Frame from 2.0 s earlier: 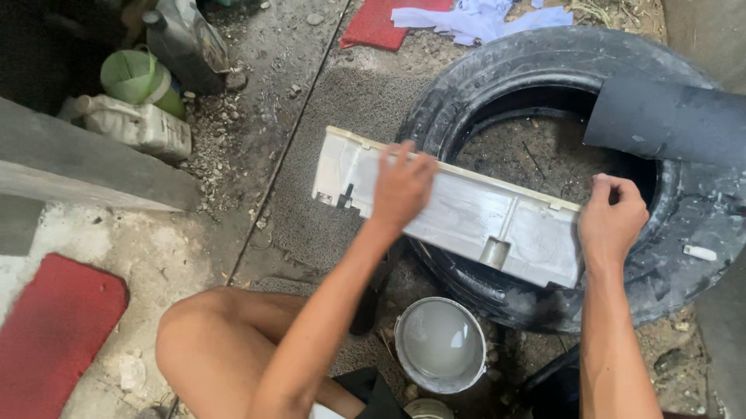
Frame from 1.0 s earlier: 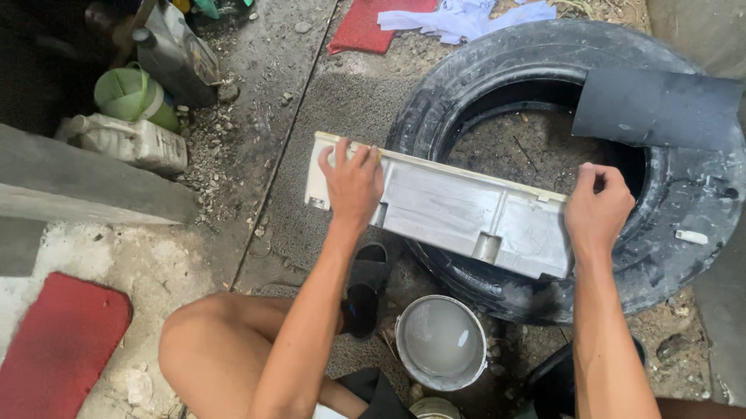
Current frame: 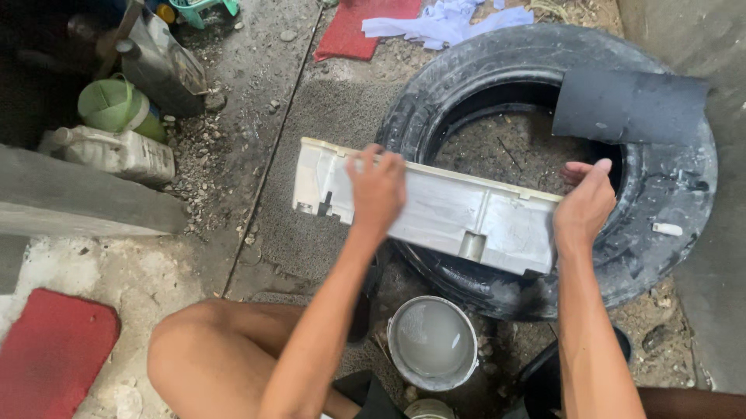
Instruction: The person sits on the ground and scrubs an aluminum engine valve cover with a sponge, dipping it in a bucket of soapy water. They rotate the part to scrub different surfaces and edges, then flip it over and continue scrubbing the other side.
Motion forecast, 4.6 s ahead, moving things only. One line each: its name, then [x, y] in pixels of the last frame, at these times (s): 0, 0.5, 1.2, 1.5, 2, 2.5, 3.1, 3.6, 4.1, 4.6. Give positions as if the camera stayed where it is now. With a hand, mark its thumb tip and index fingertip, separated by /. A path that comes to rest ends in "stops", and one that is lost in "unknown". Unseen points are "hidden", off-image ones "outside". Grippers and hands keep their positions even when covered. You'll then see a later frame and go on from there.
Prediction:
long white rectangular cover panel: [427, 207] [417, 205] [417, 208] [417, 204] [415, 208] stops
small yellow and black scrubbing pad: [382, 163] [538, 204] [417, 196] [455, 208] [455, 224] [460, 222] [470, 236] [467, 238] [469, 232] [397, 217]
left hand: [401, 171]/[402, 161] [547, 214]/[548, 208] [426, 208]/[436, 197] [457, 219]/[469, 201] [451, 239]/[465, 219] [458, 234]/[470, 217] [472, 246]/[474, 237] [463, 252]/[468, 241] [459, 243]/[472, 235] [404, 236]/[413, 210]
right hand: [604, 162]/[567, 169] [632, 172]/[575, 167] [615, 168]/[567, 169] [613, 163]/[570, 168] [594, 163]/[563, 171] [575, 159]/[554, 172] stops

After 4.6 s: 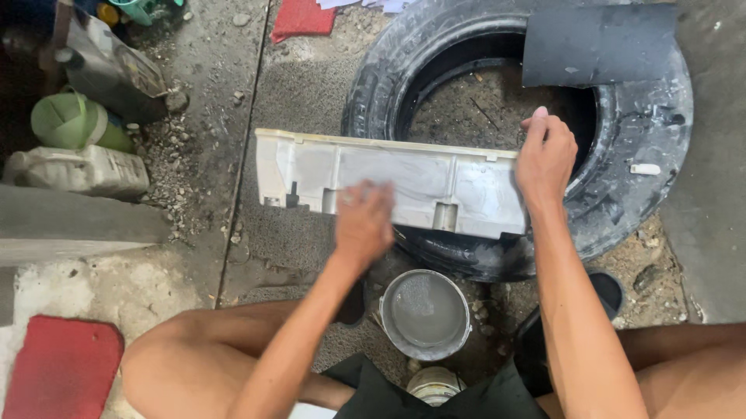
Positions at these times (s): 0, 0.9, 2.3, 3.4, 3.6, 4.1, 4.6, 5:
long white rectangular cover panel: [389, 184] [398, 182] stops
small yellow and black scrubbing pad: [375, 196] [344, 178] [372, 177] [326, 180] [333, 175] [326, 176] [329, 161] [325, 190]
left hand: [386, 214]/[391, 186] [354, 189]/[358, 169] [378, 199]/[383, 168] [343, 190]/[341, 167] [345, 178]/[344, 156] [336, 195]/[338, 170] [339, 178]/[338, 151] [335, 207]/[335, 180]
right hand: [543, 110]/[528, 128] [542, 110]/[534, 127] [542, 116]/[543, 125] [529, 120]/[535, 126] [531, 120]/[537, 126] [535, 120]/[540, 125] [531, 120]/[537, 126] [530, 122]/[534, 127]

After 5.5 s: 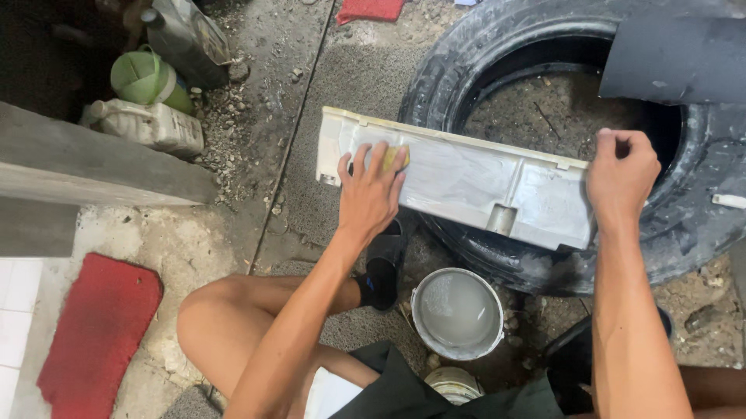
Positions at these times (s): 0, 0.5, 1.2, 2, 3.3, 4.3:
long white rectangular cover panel: [455, 179] [454, 177] [455, 178] [458, 178] [450, 177] [436, 179]
small yellow and black scrubbing pad: [392, 158] [396, 150] [378, 164] [351, 145] [420, 169] [377, 158]
left hand: [401, 177]/[402, 149] [401, 165]/[404, 139] [386, 182]/[386, 153] [356, 162]/[358, 132] [406, 200]/[425, 160] [376, 181]/[385, 144]
right hand: [607, 132]/[611, 137] [606, 134]/[611, 138] [610, 137]/[611, 142] [609, 136]/[611, 140] [603, 139]/[602, 140] [592, 140]/[591, 142]

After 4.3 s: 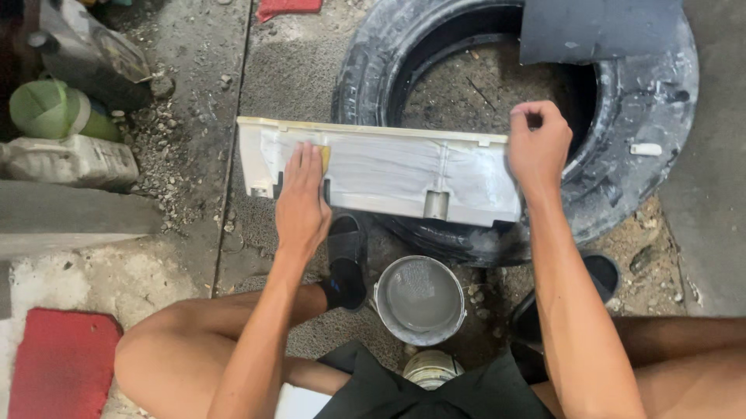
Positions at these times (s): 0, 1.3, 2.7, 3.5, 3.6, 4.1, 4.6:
long white rectangular cover panel: [380, 170] [389, 167] [396, 165] [394, 165] [393, 162] [387, 169] [399, 164]
small yellow and black scrubbing pad: [315, 159] [415, 187] [309, 147] [480, 158] [503, 158] [310, 147] [439, 170]
left hand: [318, 183]/[320, 144] [402, 217]/[414, 183] [305, 169]/[312, 132] [481, 193]/[487, 154] [508, 200]/[512, 160] [310, 175]/[307, 136] [422, 196]/[435, 164]
right hand: [519, 109]/[519, 111] [527, 108]/[529, 108] [532, 109]/[533, 109] [534, 105]/[535, 108] [535, 103]/[535, 105] [528, 100]/[523, 108] [558, 84]/[529, 102]

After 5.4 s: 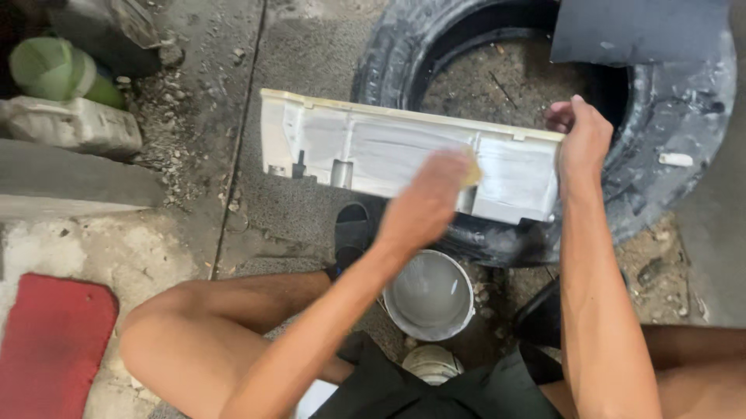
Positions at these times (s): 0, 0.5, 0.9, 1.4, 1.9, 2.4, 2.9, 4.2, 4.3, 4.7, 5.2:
long white rectangular cover panel: [408, 156] [405, 158] [414, 156] [424, 152] [425, 156] [425, 152] [422, 152] [403, 158] [405, 156] [412, 158] [418, 153]
small yellow and black scrubbing pad: [462, 168] [431, 150] [420, 167] [468, 173] [351, 158] [309, 137] [465, 165] [448, 156] [505, 172] [305, 134] [446, 156]
left hand: [441, 195]/[458, 156] [412, 184]/[427, 142] [400, 192]/[420, 160] [444, 200]/[468, 172] [335, 179]/[341, 145] [308, 166]/[318, 128] [452, 190]/[475, 157] [455, 190]/[451, 147] [506, 208]/[515, 169] [309, 152]/[303, 119] [432, 185]/[447, 152]
right hand: [580, 90]/[554, 104] [574, 94]/[552, 103] [576, 91]/[557, 101] [579, 91]/[561, 99] [575, 92]/[559, 98] [574, 91]/[558, 96] [574, 91]/[560, 96] [589, 82]/[540, 104] [590, 82]/[541, 104] [592, 78]/[545, 101] [594, 74]/[549, 98]

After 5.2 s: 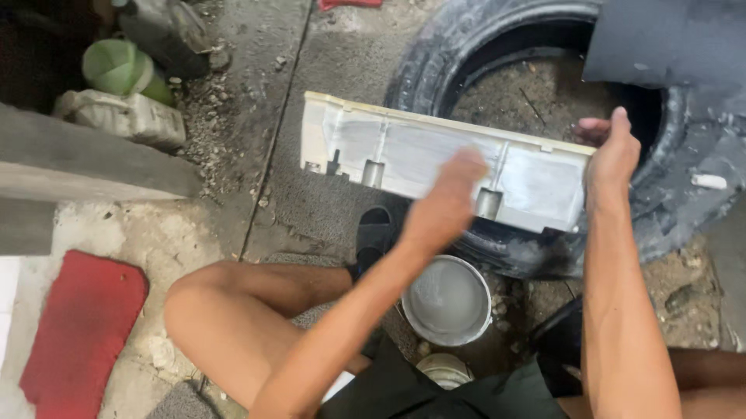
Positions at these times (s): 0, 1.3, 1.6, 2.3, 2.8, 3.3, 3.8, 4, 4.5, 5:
long white rectangular cover panel: [444, 162] [439, 160] [440, 162] [455, 162] [460, 162] [447, 154] [439, 159] [437, 159] [434, 164] [447, 151]
small yellow and black scrubbing pad: [472, 165] [471, 203] [435, 285] [434, 268] [381, 146] [552, 155] [638, 148] [624, 148] [590, 150] hidden
left hand: [457, 192]/[474, 161] [452, 189]/[462, 181] [418, 170]/[423, 158] [332, 132]/[321, 111] [338, 133]/[320, 107] [385, 127]/[355, 98] [534, 213]/[531, 158] [500, 213]/[513, 166] [332, 140]/[301, 125] [344, 122]/[319, 117]
right hand: [626, 93]/[579, 115] [464, 213]/[478, 197] [434, 288]/[429, 277] [430, 258]/[421, 253] [391, 171]/[374, 136] [541, 194]/[541, 156] [651, 149]/[635, 159] [633, 146]/[616, 161] [594, 152]/[569, 151] [573, 149]/[555, 146]

